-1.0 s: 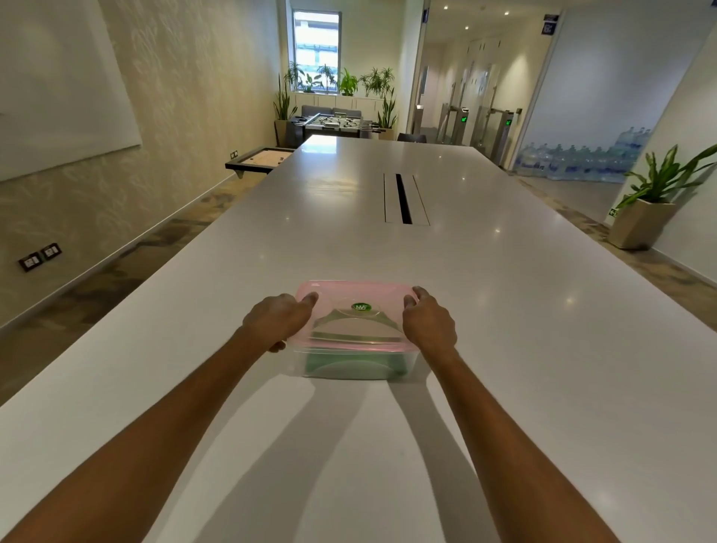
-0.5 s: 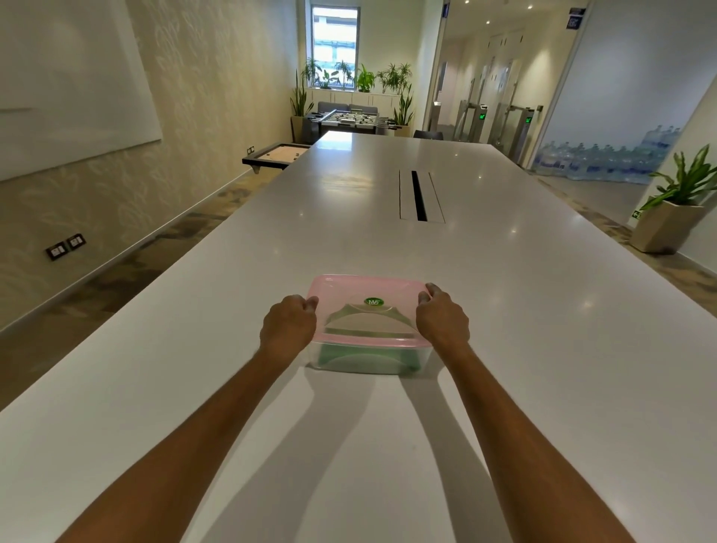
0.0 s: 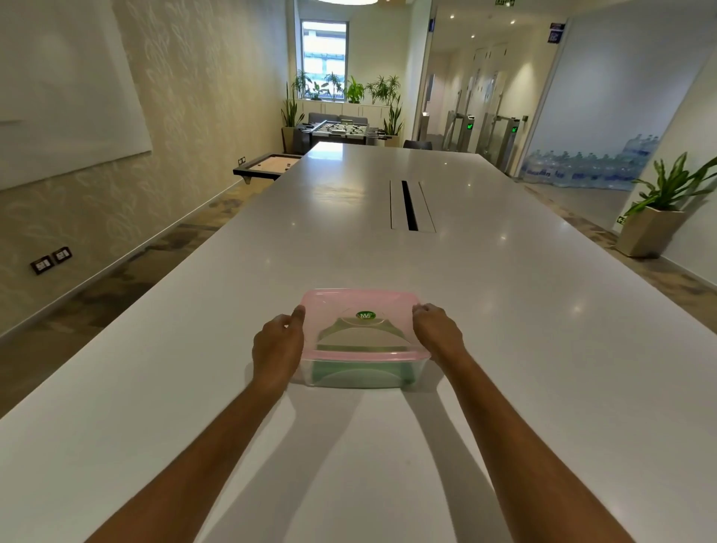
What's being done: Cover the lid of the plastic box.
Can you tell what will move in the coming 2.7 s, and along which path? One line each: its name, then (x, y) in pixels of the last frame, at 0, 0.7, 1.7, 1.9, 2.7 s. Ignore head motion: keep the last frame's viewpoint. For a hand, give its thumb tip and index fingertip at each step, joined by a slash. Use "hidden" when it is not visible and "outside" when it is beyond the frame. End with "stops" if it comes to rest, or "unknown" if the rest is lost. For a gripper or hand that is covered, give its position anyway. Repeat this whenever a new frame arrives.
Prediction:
clear plastic box with pink lid: (362, 337) (361, 327) (347, 252) (346, 253) (343, 266)
left hand: (296, 305)/(299, 322) (299, 309)/(299, 308) (322, 214)/(322, 219) (331, 221)/(329, 219) (335, 232)/(334, 230)
right hand: (419, 306)/(417, 313) (410, 293)/(402, 296) (372, 263)/(381, 258) (364, 268)/(376, 260) (359, 278)/(371, 267)

